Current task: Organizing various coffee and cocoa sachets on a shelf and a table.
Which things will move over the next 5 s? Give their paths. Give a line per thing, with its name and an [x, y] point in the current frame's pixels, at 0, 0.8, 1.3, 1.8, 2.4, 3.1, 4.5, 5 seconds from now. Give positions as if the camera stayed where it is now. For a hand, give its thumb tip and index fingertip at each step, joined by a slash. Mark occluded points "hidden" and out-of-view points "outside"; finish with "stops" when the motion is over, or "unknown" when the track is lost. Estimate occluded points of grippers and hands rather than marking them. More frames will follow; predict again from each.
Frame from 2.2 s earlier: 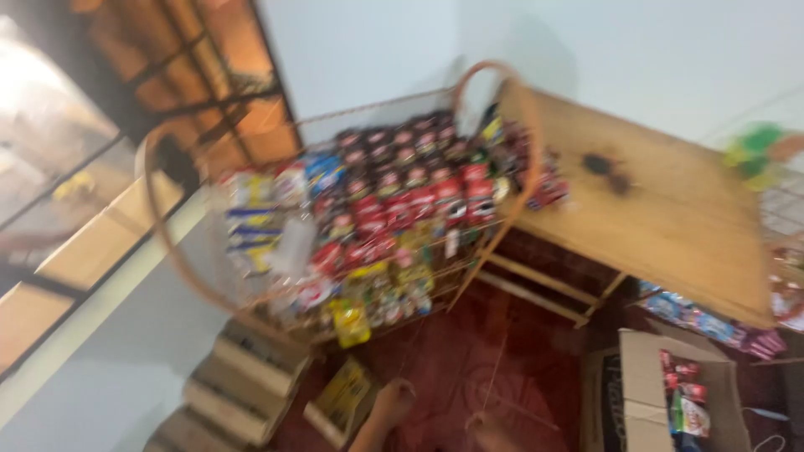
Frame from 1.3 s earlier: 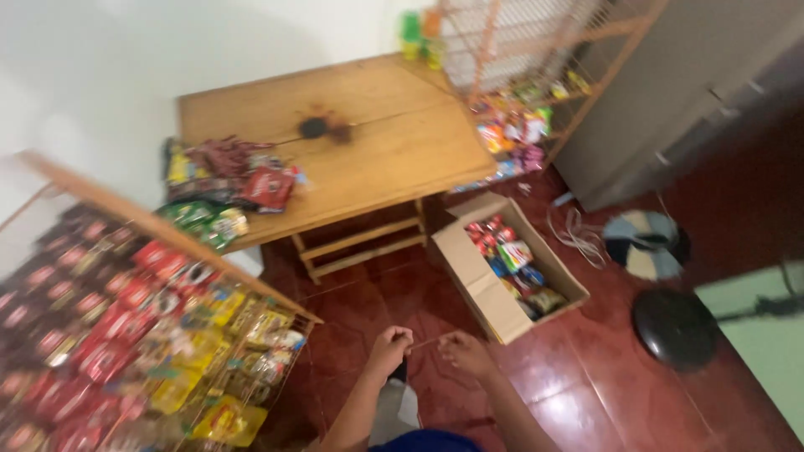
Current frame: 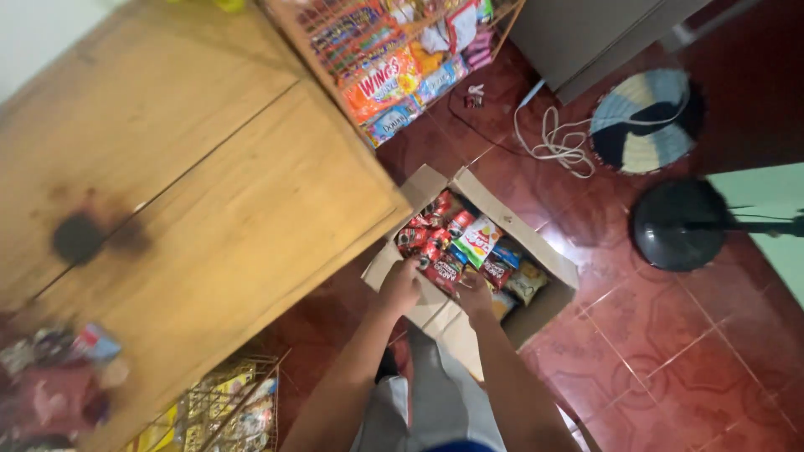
red Nescafe sachet bunch: [450, 218] [440, 212] [463, 225] [471, 227] [492, 232] [475, 221] [420, 243] [420, 239]
red Nescafe sachet bundle: [421, 241] [429, 227] [427, 233] [437, 232] [435, 242] [438, 246] [384, 274] [382, 262]
red Nescafe sachet bundle: hidden hidden hidden hidden hidden [417, 206] [374, 236] [378, 218]
left hand: [414, 276]/[417, 264] [426, 225]/[428, 218] [432, 244]/[422, 217] [425, 226]/[424, 205] [430, 234]/[423, 233] [424, 219]/[424, 233] [372, 247]/[378, 249] [369, 234]/[376, 235]
right hand: [454, 283]/[464, 275] [439, 229]/[433, 207] [453, 236]/[464, 226] [463, 243]/[474, 235] [481, 248]/[491, 241] [484, 238]/[490, 241] [409, 224]/[423, 210] [420, 220]/[420, 218]

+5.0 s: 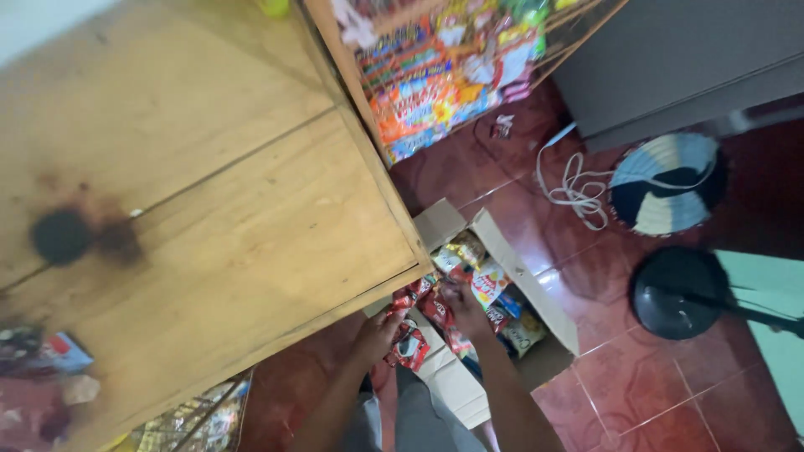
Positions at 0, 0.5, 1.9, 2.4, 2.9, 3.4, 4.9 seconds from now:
red Nescafe sachet bunch: [446, 314] [426, 344] outside outside outside outside outside
red Nescafe sachet bundle: [408, 345] [365, 394] outside outside outside outside outside
red Nescafe sachet bundle: [412, 294] [360, 327] outside outside outside outside outside
left hand: [400, 313]/[404, 311] [348, 351]/[362, 333] outside outside outside outside outside
right hand: [450, 294]/[449, 288] [419, 327]/[453, 259] outside outside outside outside outside

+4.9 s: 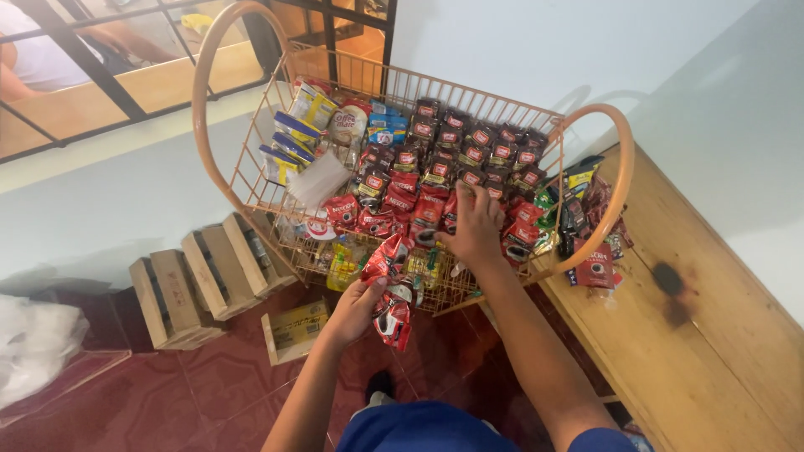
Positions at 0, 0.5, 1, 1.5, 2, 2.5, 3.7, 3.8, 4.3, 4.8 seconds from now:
red Nescafe sachet bunch: [455, 216] [454, 215] [456, 212] [459, 210] [471, 222] stops
red Nescafe sachet bundle: [392, 321] [397, 318] [399, 318] [405, 309] [417, 330] [404, 328] [408, 330] [410, 331] [410, 330] [426, 323]
red Nescafe sachet bundle: [386, 260] [389, 258] [392, 258] [397, 251] [466, 258] [440, 225] [434, 222] [436, 225] [432, 233] [432, 233]
left hand: [382, 279]/[395, 287] [386, 278]/[398, 288] [388, 276]/[401, 284] [392, 272]/[403, 287] [423, 288]/[426, 291] [406, 287]/[398, 297] [409, 291]/[401, 300] [410, 289]/[403, 300] [412, 289]/[410, 297] [424, 284]/[428, 286]
right hand: [435, 236]/[458, 184] [448, 234]/[443, 185] [433, 233]/[446, 197] [442, 224]/[457, 189] [457, 270]/[466, 254] [439, 233]/[454, 207] [433, 251]/[444, 199] [428, 252]/[445, 198] [463, 247]/[467, 201] [472, 233]/[478, 189]

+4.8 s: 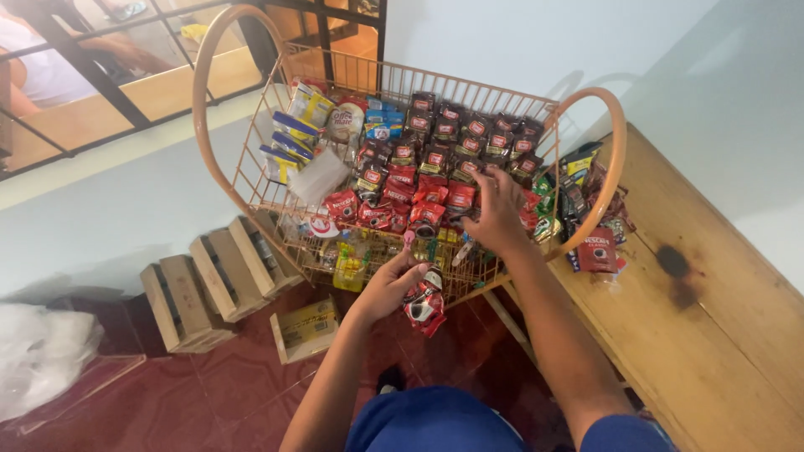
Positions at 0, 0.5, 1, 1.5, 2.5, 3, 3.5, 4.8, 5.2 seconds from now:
red Nescafe sachet bundle: [425, 308] [459, 323] [460, 316] [444, 216] [433, 205] [418, 171] [463, 245] [501, 245] [504, 244]
red Nescafe sachet bundle: hidden [467, 293] [522, 268] [520, 263] [428, 227] [432, 224] hidden hidden hidden
left hand: [422, 269]/[426, 272] [459, 277]/[463, 272] [454, 271]/[442, 290] [467, 200]/[455, 185] [430, 201]/[432, 191] [452, 161]/[450, 159] [470, 196]/[467, 214] [474, 248]/[469, 208] [448, 242]/[471, 213]
right hand: [467, 221]/[473, 177] [476, 278]/[466, 270] [549, 257]/[504, 258] [512, 272]/[514, 242] [439, 235]/[445, 226] [434, 234]/[448, 220] [501, 234]/[489, 230] [500, 245]/[514, 234] [509, 238]/[496, 232]

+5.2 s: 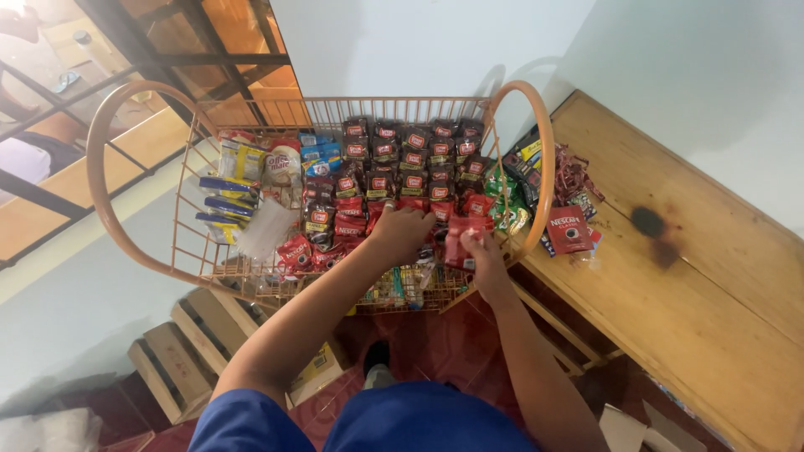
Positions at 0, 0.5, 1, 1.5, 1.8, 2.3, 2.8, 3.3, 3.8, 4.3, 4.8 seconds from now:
red Nescafe sachet bundle: [465, 241] [471, 234] [453, 247] [445, 247] [451, 228] [447, 237] stops
left hand: [413, 252]/[428, 219] [413, 266]/[429, 219] [440, 226]/[442, 210] [438, 227]/[433, 205] [437, 216]/[439, 196] [441, 223]/[445, 201] [440, 239]/[457, 212] [469, 202]/[470, 201] [457, 190]/[449, 192] [462, 195]/[458, 196] [450, 234]/[447, 214]
right hand: [468, 235]/[457, 231] [471, 229]/[474, 221] [452, 255]/[458, 231] [442, 253]/[451, 235] [443, 243]/[459, 239] [427, 253]/[437, 257] [452, 278]/[469, 268] [441, 262]/[469, 253] [431, 249]/[465, 237] [435, 249]/[471, 233] [442, 252]/[464, 250]

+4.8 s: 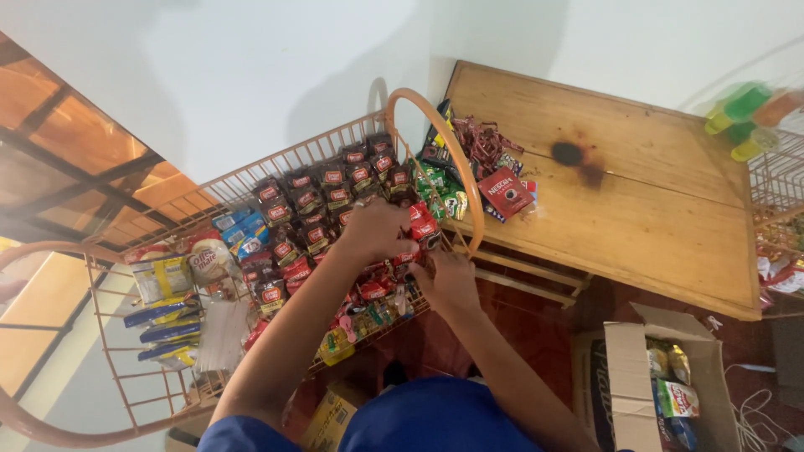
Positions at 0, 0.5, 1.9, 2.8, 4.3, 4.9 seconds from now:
left hand: [413, 250]/[401, 232] [391, 250]/[382, 249] [383, 249]/[374, 230] [259, 333]/[247, 325] [405, 282]/[403, 278] [303, 319]/[286, 318]
right hand: [412, 268]/[430, 255] [419, 282]/[420, 257] [425, 287]/[427, 269] [414, 289]/[412, 274] [445, 290]/[446, 267] [403, 309]/[403, 291]

